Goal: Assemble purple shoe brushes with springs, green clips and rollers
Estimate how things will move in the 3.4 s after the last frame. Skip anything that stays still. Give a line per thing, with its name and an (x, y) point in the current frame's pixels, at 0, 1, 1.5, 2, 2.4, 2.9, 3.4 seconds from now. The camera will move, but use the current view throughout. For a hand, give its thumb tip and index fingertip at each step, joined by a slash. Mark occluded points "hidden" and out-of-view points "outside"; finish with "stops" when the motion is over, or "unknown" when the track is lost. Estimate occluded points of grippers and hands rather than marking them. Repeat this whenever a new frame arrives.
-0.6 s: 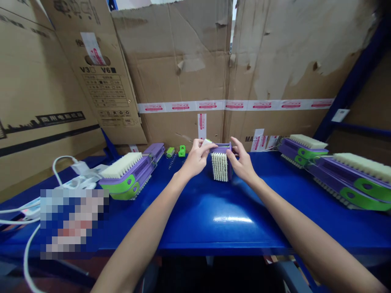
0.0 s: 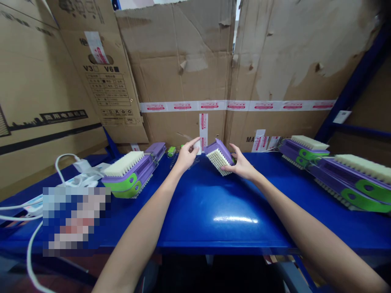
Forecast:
purple shoe brush with green end: (219, 157) (219, 159) (221, 163) (226, 161) stops
white roller: (196, 146) (195, 147) (201, 155) (205, 156) (207, 150) (204, 152) (205, 154)
left hand: (199, 149)/(201, 138) (198, 148)/(195, 140) (204, 157)/(204, 148) (208, 156)/(207, 150) (210, 151)/(206, 145) (210, 152)/(207, 147) (215, 167)/(208, 148)
right hand: (220, 168)/(230, 144) (222, 169)/(227, 143) (225, 164)/(233, 142) (231, 155)/(236, 145) stops

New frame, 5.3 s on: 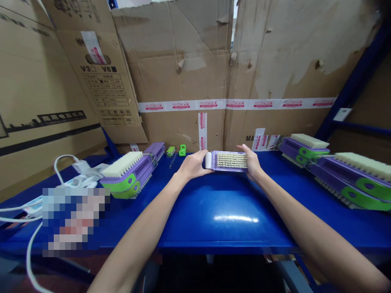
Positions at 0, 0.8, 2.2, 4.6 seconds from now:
white roller: (208, 160) (211, 162) (209, 160) (214, 148)
left hand: (214, 170)/(212, 155) (216, 173)/(213, 160) (210, 166)/(208, 157) (200, 153)/(197, 146)
right hand: (243, 145)/(235, 147) (243, 149)/(237, 150) (250, 146)/(242, 144) (248, 148)/(245, 153)

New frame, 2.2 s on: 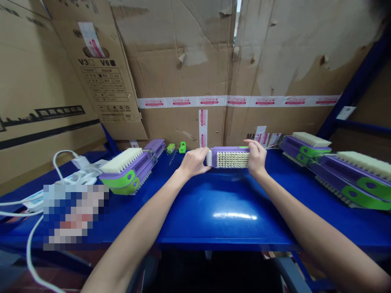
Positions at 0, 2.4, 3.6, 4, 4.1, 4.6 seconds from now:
white roller: (209, 158) (214, 146) (212, 149) stops
left hand: (210, 163)/(208, 154) (200, 150)/(197, 143) (203, 153)/(207, 149) (206, 155)/(210, 154) stops
right hand: (251, 144)/(243, 142) (249, 146)/(245, 151) (245, 150)/(242, 152) (246, 151)/(244, 152) unknown

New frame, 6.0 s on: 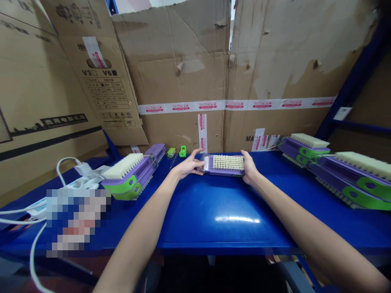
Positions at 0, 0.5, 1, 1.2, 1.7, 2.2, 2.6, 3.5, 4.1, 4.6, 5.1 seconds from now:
purple shoe brush with green end: (226, 164) (225, 164) (222, 165) (219, 165) (217, 165) (219, 168) (219, 168) (218, 167) stops
white roller: (206, 164) (205, 163) (201, 163) (200, 163) (196, 163) (198, 167) hidden hidden hidden hidden hidden
clear plastic cap: (205, 163) (204, 163) (200, 163) (199, 163) (196, 163) (198, 166) (199, 165) (198, 164) (198, 163) (194, 163) (201, 158)
left hand: (205, 162)/(204, 150) (208, 154)/(203, 154) (208, 151)/(207, 157) (203, 149)/(203, 156) (194, 146)/(208, 153) (198, 150)/(203, 157) (197, 150)/(199, 159) (205, 151)/(204, 159) (203, 150)/(204, 163) (197, 149)/(197, 161) (207, 149)/(205, 154)
right hand: (242, 151)/(237, 155) (236, 155)/(238, 156) (235, 154)/(236, 156) (234, 153)/(229, 156) (235, 148)/(225, 152) (233, 155)/(225, 155) (232, 157)/(224, 158) (230, 159)/(227, 157) (223, 156)/(224, 156) (227, 155)/(228, 155) (227, 155)/(227, 156)

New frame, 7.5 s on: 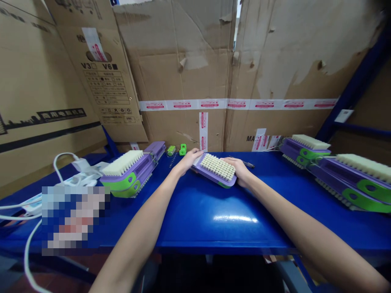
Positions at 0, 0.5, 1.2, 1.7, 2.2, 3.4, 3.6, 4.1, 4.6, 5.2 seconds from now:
purple shoe brush with green end: (216, 169) (217, 167) (217, 167) (217, 166) (218, 166) (225, 150) (224, 147) (215, 134) (178, 140) (162, 155)
clear plastic cap: (197, 160) (204, 154) (206, 155) (206, 154) (207, 154) hidden hidden (212, 111) (187, 137) hidden
hollow purple shoe brush body: (156, 150) (156, 150) (156, 148) (161, 145) (168, 148) (206, 151) stops
small green ribbed clip: (171, 150) (171, 150) (171, 150) (171, 150) (177, 150) hidden hidden hidden (212, 147) (212, 147)
left hand: (206, 151)/(204, 154) (196, 157)/(195, 157) (176, 147)/(171, 143) (167, 150)/(155, 142) (171, 152)/(165, 143) (209, 142)/(201, 146) (215, 133)/(216, 144) (217, 122)/(220, 129) (186, 142)/(173, 139) (177, 151)/(176, 149)
right hand: (220, 161)/(218, 161) (222, 160)/(222, 161) (221, 160)/(221, 162) (224, 160)/(222, 161) (223, 160)/(222, 161) (234, 148)/(233, 148) (230, 148)/(228, 146) (226, 150)/(222, 150) (226, 152)/(225, 150) (224, 154)/(224, 152)

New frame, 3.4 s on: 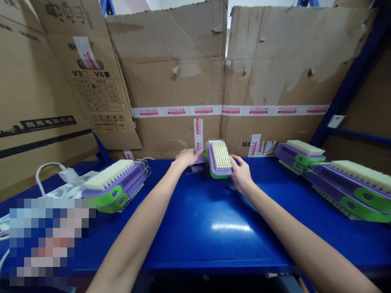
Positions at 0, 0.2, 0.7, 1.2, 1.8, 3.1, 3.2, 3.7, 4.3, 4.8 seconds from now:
purple shoe brush with green end: (219, 158) (218, 155) (207, 142) (171, 147) (155, 163) (150, 157) (147, 158) (153, 161) stops
clear plastic cap: hidden hidden (204, 119) (181, 143) hidden hidden hidden hidden hidden hidden
hollow purple shoe brush body: (199, 160) (196, 160) (196, 160) (196, 160) (196, 160) (196, 160) (196, 160) (196, 158) (182, 161) (180, 161)
left hand: (203, 149)/(196, 153) (208, 141)/(210, 151) (209, 130)/(214, 137) (180, 149)/(167, 146) (171, 158)/(170, 156) (159, 158)/(159, 158) (162, 156)/(160, 155) (197, 167)/(198, 158) (177, 166)/(179, 148) (174, 162)/(177, 153)
right hand: (228, 156)/(227, 155) (224, 156)/(222, 154) (220, 158)/(216, 157) (220, 160)/(219, 157) (218, 162)/(218, 159) (216, 165)/(215, 162) (217, 165)/(216, 161) (217, 172)/(214, 165) stops

